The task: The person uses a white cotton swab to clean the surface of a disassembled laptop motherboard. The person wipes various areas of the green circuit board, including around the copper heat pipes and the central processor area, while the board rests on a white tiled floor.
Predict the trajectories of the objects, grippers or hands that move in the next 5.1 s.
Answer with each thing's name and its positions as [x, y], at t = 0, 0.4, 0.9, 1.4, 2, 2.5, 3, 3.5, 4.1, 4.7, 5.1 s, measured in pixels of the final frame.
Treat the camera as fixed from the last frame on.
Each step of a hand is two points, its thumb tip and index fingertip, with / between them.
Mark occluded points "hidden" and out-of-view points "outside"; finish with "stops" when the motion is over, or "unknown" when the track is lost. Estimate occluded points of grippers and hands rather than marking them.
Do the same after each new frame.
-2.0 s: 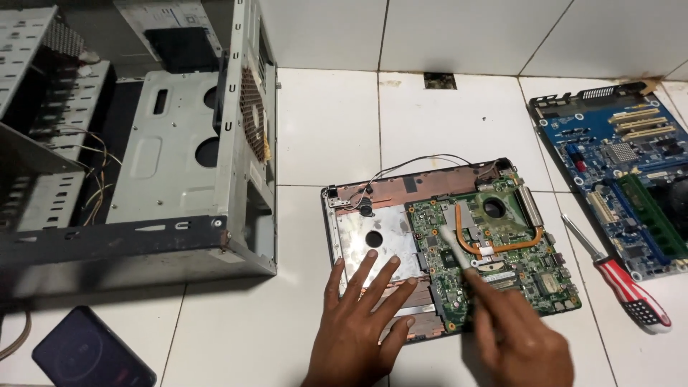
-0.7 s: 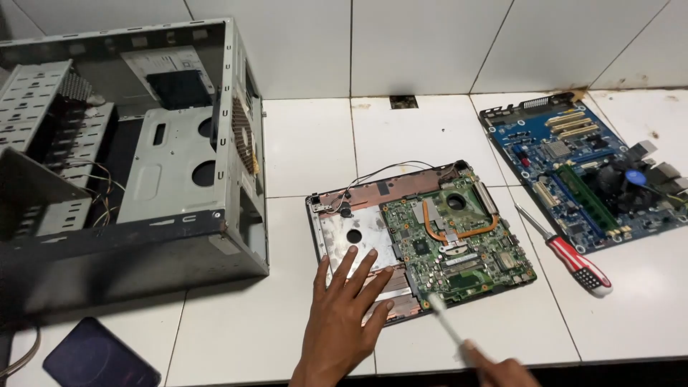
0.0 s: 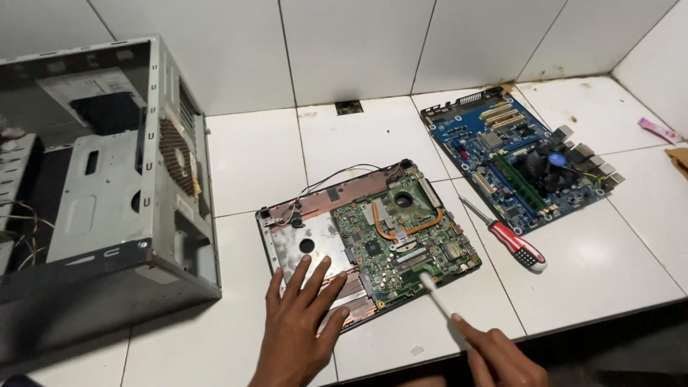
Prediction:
white toothbrush with purple grip: [449, 315] [454, 274] [456, 288] [467, 289] [464, 259] [458, 236] [485, 246] [500, 266] [502, 295] [475, 288] [414, 297]
left hand: [344, 311]/[344, 275] [294, 265]/[257, 224] [298, 237]/[277, 200] stops
right hand: [478, 334]/[457, 313] [470, 307]/[462, 287] [463, 328]/[456, 295] [474, 329]/[464, 310] [493, 284]/[476, 258] [484, 238]/[460, 235] [528, 264]/[501, 242] [538, 284]/[514, 263] [537, 307]/[519, 293] [505, 300]/[482, 291] [440, 304]/[418, 301]

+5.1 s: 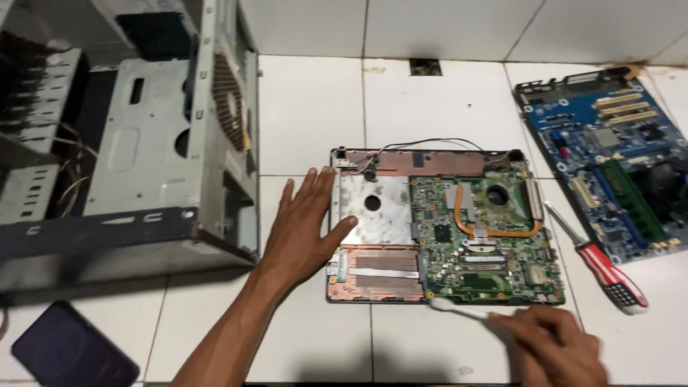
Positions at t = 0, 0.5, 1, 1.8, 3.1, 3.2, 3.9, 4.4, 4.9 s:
white toothbrush with purple grip: [480, 315] [410, 307] [379, 260] [408, 268] [389, 292] [399, 292] [391, 293] [454, 323] [479, 310]
left hand: [353, 220]/[334, 170] [353, 228]/[333, 172] [320, 216]/[332, 176] [320, 216]/[331, 175] [322, 213]/[331, 176] [320, 213]/[330, 176] [322, 213]/[332, 176] [324, 212]/[334, 175] [334, 228]/[341, 205]
right hand: [514, 333]/[485, 322] [435, 358]/[413, 305] [412, 299]/[381, 273] [453, 303]/[416, 269] [429, 315]/[404, 299] [437, 313]/[414, 293] [422, 308]/[398, 293] [496, 360]/[471, 328] [530, 362]/[501, 328]

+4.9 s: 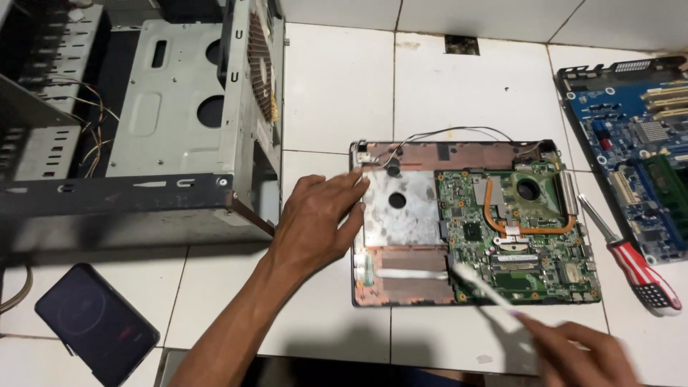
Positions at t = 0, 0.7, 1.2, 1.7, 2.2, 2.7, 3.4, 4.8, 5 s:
white toothbrush with purple grip: [500, 301] [461, 272] [433, 252] [391, 245] [373, 232] [384, 297] [490, 252] [499, 207] [500, 215]
laptop base with green motherboard: [469, 220] [470, 237] stops
left hand: [359, 208]/[368, 185] [343, 199]/[344, 166] stops

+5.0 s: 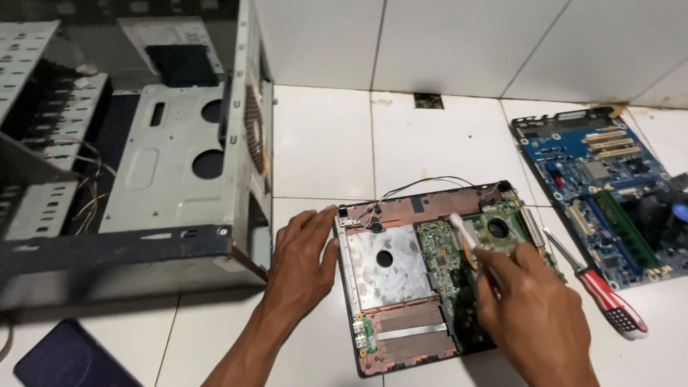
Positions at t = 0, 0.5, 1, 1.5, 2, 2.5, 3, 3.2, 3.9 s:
white toothbrush with purple grip: [474, 247] [461, 271] [469, 311] [480, 336] [489, 376] [537, 340] [513, 344] [524, 337] [548, 295]
left hand: [331, 241]/[333, 208] [332, 241]/[335, 208] [332, 241]/[335, 208] [333, 241]/[335, 208] [334, 240]/[337, 206] [458, 338]/[445, 284] [480, 347]/[432, 282] [480, 349]/[433, 282] [475, 358]/[431, 283]
right hand: [475, 274]/[474, 247] [480, 312]/[471, 274] [499, 351]/[481, 309] [510, 370]/[489, 348] outside/[504, 383] outside/[532, 346] [541, 376]/[524, 344] [526, 370]/[517, 336] [592, 317]/[562, 292]

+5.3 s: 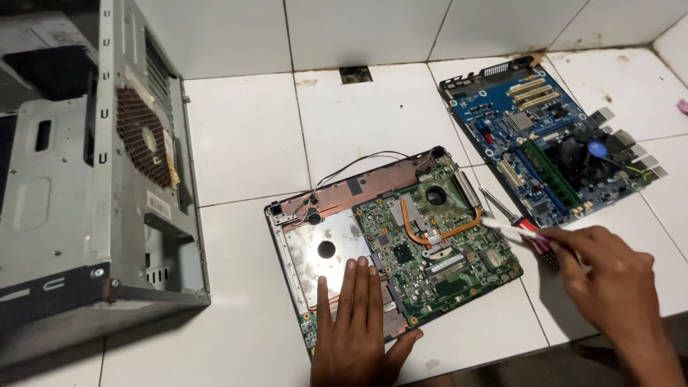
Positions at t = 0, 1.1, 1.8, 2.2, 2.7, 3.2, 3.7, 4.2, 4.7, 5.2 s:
white toothbrush with purple grip: [529, 233] [546, 300] [512, 318] [456, 332] [446, 326] [435, 307] [444, 277] [430, 235] [420, 219] [405, 211]
right hand: [554, 257]/[541, 238] [581, 319]/[558, 298] [528, 351]/[517, 311] [474, 358]/[466, 334] [459, 349]/[450, 326] [455, 338]/[437, 315] [457, 311]/[446, 280] [442, 271]/[431, 250] [429, 235]/[425, 222] [410, 225]/[411, 220]

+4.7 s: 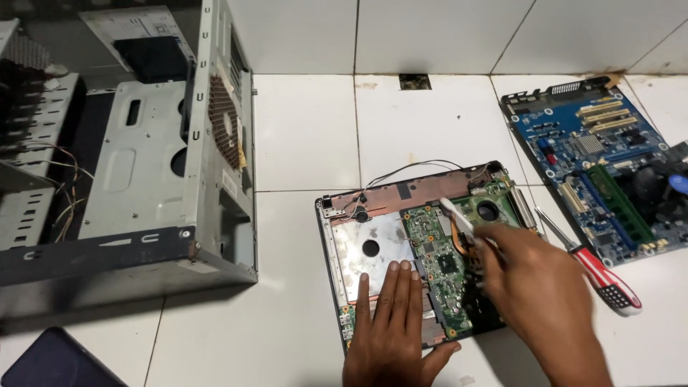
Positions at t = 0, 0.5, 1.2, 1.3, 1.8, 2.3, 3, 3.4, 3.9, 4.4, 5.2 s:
white toothbrush with purple grip: [470, 227] [455, 217] [459, 277] [480, 273] [499, 320] [489, 332] [477, 321] [490, 288] [476, 267] [459, 234] [460, 211]
right hand: [478, 244]/[474, 231] [460, 233]/[460, 227] [479, 304]/[467, 278] [491, 313]/[478, 280] [516, 371]/[496, 329] [510, 373]/[494, 332] [502, 362]/[486, 315] [502, 328]/[485, 294] [486, 306]/[476, 275] [475, 274]/[463, 244] [474, 245]/[467, 220]

